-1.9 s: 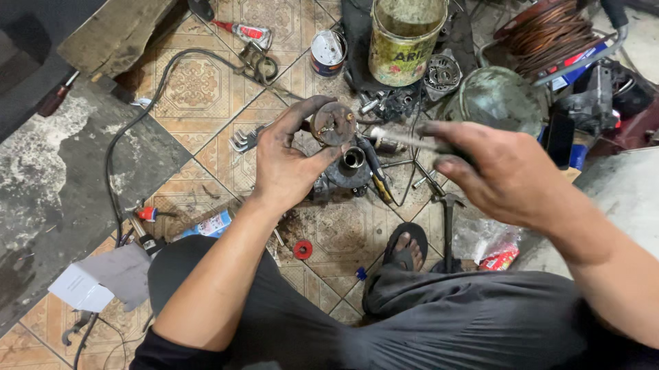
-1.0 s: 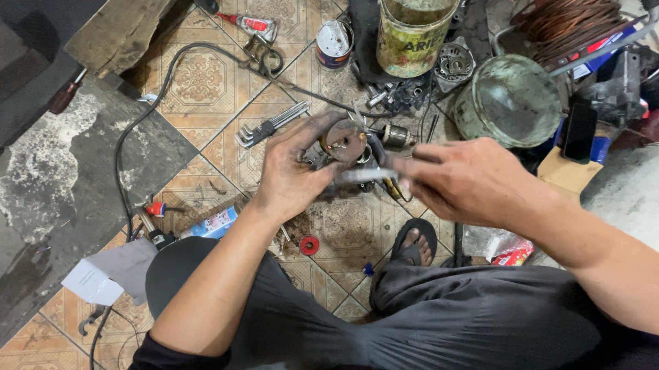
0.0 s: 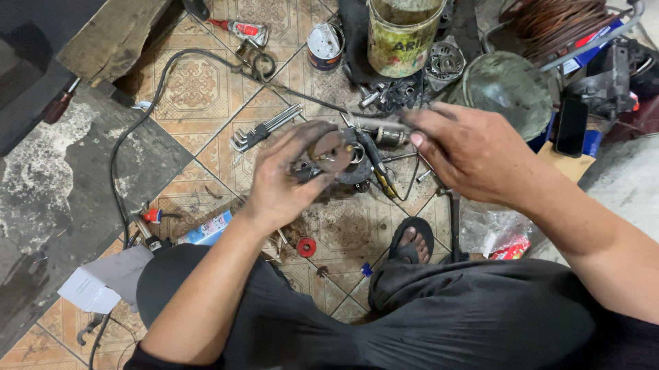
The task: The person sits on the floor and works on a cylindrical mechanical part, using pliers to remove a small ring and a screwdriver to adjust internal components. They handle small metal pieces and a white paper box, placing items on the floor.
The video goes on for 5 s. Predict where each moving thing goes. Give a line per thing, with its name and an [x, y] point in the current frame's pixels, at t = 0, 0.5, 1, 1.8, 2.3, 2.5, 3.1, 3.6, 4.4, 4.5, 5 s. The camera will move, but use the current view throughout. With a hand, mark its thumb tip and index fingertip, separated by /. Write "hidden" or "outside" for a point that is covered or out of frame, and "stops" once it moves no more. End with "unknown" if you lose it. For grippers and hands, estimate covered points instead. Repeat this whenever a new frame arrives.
cylindrical metal part with brown round end: [328, 153] [320, 154] [323, 160] [323, 174] [326, 172] [322, 171] [312, 169] [316, 172] [340, 183] [342, 181] [337, 189]
screwdriver with dark green handle: [414, 128] [418, 149] [423, 149] [417, 163] [424, 169] [412, 165] [389, 176] [365, 185] [377, 185] [374, 183] [405, 180]
left hand: [332, 174]/[328, 125] [320, 177]/[316, 127] [329, 188]/[325, 140] [330, 205]/[324, 152] [336, 197]/[319, 150] [328, 194]/[312, 147] [335, 181]/[297, 149] [331, 185]/[309, 156] [349, 198]/[345, 164] [347, 196]/[343, 161] [348, 209]/[336, 169]
right hand: [416, 141]/[408, 119] [415, 162]/[413, 141] [420, 165]/[410, 140] [419, 181]/[406, 155] [418, 183]/[417, 160] [407, 180]/[407, 161] [393, 195]/[384, 168] [373, 205]/[368, 177] [385, 194]/[360, 156] [385, 194]/[361, 155] [421, 186]/[394, 145]

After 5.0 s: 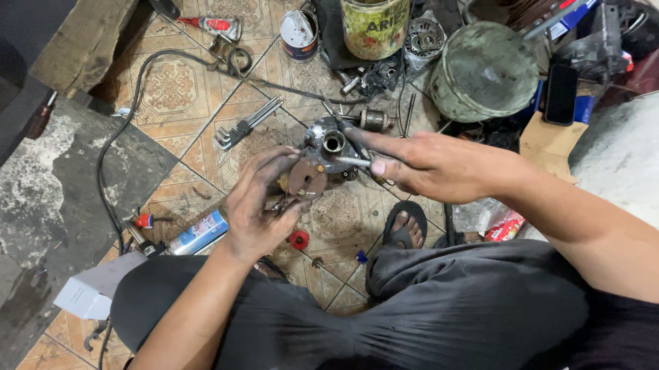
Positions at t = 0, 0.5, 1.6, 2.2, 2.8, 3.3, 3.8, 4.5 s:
cylindrical metal part with brown round end: [305, 180] [290, 151] [331, 165] stops
screwdriver with dark green handle: [375, 164] [402, 98] [393, 184] stops
small black round cap piece: hidden hidden [260, 140] [279, 129] [271, 126] [275, 125] [279, 125] [304, 133]
left hand: [309, 198]/[290, 159] [303, 168]/[278, 141] [271, 138]/[266, 135] [293, 130]/[292, 124] [280, 127]/[278, 123] [280, 142]/[280, 140] [290, 131]/[282, 130] [315, 141]/[310, 133]
right hand: [380, 169]/[354, 130] [391, 113]/[387, 99] [385, 193]/[394, 191] [394, 185]/[401, 189] [401, 175]/[404, 167] [399, 175]/[403, 169] [398, 169]/[401, 161] [402, 166]/[407, 158]

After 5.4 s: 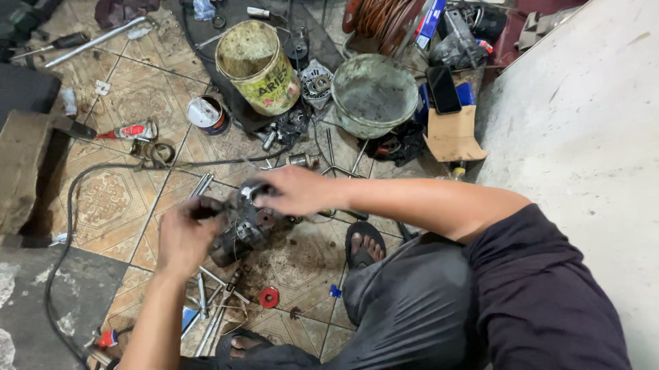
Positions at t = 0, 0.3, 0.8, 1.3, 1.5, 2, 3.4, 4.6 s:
small black round cap piece: [207, 213] [231, 232] [230, 232] [228, 234] [228, 233] [233, 233] [237, 233] [239, 234]
left hand: [222, 217]/[221, 209] [245, 242]/[239, 231] [234, 241]/[231, 228] [229, 241]/[230, 232] [227, 242]/[227, 233] [228, 240]/[227, 236] [232, 242]/[234, 238] [233, 242]/[234, 237]
right hand: [258, 204]/[248, 184] [247, 234]/[241, 221] [240, 227]/[235, 215] [240, 239]/[237, 225] [243, 236]/[237, 224] [245, 235]/[249, 229] [250, 230]/[248, 224] [252, 230]/[249, 223]

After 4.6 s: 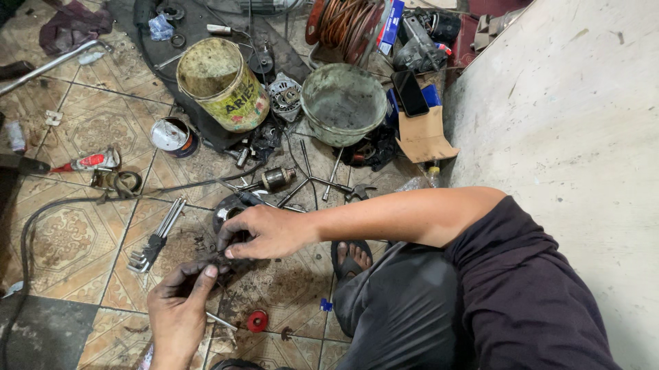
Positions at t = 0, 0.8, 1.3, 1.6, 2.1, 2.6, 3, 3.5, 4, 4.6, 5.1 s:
small black round cap piece: [217, 262] [218, 263] [220, 264] [216, 264] [214, 257] [208, 264] [209, 263] [196, 278] [212, 268] stops
left hand: [212, 270]/[213, 265] [214, 273]/[217, 269] [214, 272]/[216, 264] [214, 273]/[217, 266] [205, 266]/[203, 258] [200, 272]/[208, 270] [207, 276]/[211, 265] [219, 274]/[203, 260] [214, 275]/[214, 257] [222, 274]/[230, 267] [223, 276]/[232, 267]
right hand: [231, 256]/[227, 249] [230, 263]/[240, 256] [233, 261]/[234, 257] [231, 261]/[229, 254] [230, 250]/[224, 242] [227, 259]/[217, 250] [226, 259]/[218, 248] [234, 239]/[230, 234] [223, 261]/[213, 249] [228, 275]/[219, 263] [227, 274]/[222, 263]

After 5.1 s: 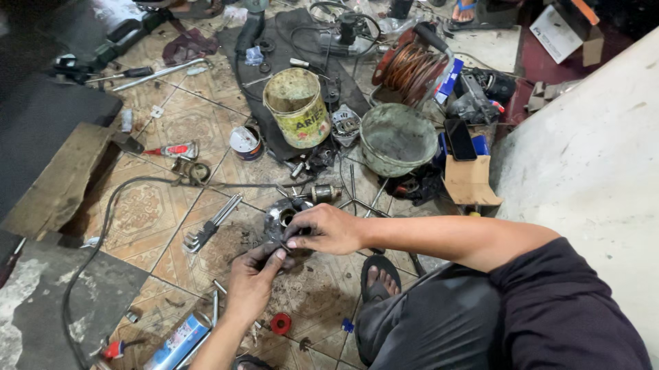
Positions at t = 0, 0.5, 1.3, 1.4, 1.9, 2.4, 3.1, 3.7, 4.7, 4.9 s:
small black round cap piece: [278, 246] [281, 249] [285, 250] [274, 251] [247, 254] [230, 248] [187, 201] [186, 193] [150, 199] [145, 196]
orange-handled pliers: hidden hidden hidden hidden hidden hidden hidden [184, 84] [172, 178] [189, 183]
left hand: [283, 253]/[290, 248] [289, 259]/[291, 249] [290, 258]/[293, 252] [287, 257]/[289, 251] [267, 248]/[269, 244] [246, 251]/[245, 243] [196, 199]/[190, 182] [193, 190]/[193, 182] [157, 195]/[154, 184] [157, 195]/[154, 184]
right hand: [292, 247]/[288, 238] [295, 250]/[292, 240] [301, 251]/[294, 237] [300, 237]/[293, 221] [327, 90]/[314, 43] [298, 93]/[300, 43] [272, 116]/[258, 69] [266, 123]/[257, 89] [141, 200]/[151, 187] [139, 185]/[151, 174]

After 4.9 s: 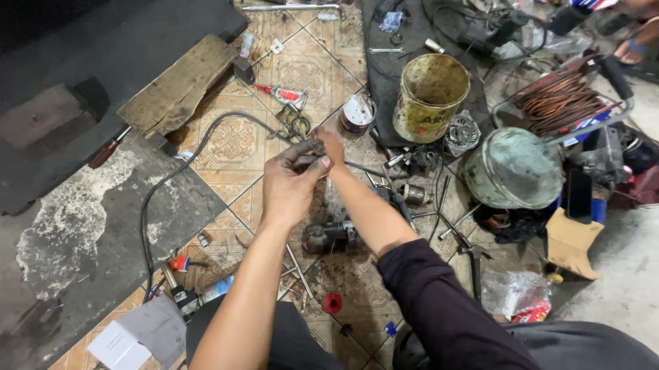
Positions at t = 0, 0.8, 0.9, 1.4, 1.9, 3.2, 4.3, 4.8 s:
small black round cap piece: [311, 156] [377, 233] [390, 237] [402, 240] [422, 242] [421, 244] [427, 245] [420, 238]
orange-handled pliers: [343, 154] [475, 241] [467, 254] [474, 244] [486, 249] [477, 257] [482, 265] [483, 261]
left hand: [326, 161]/[321, 146] [393, 243]/[397, 219] [401, 247]/[406, 227] [413, 253]/[411, 236] [434, 261]/[427, 241] [429, 252]/[423, 243] [438, 254]/[429, 245] [431, 243]/[417, 228]
right hand: [291, 136]/[302, 127] [482, 284]/[455, 228] [469, 285]/[451, 254] [484, 270]/[499, 245] [500, 273]/[510, 238] [496, 273]/[502, 251] [492, 303]/[499, 265] [497, 293]/[494, 260]

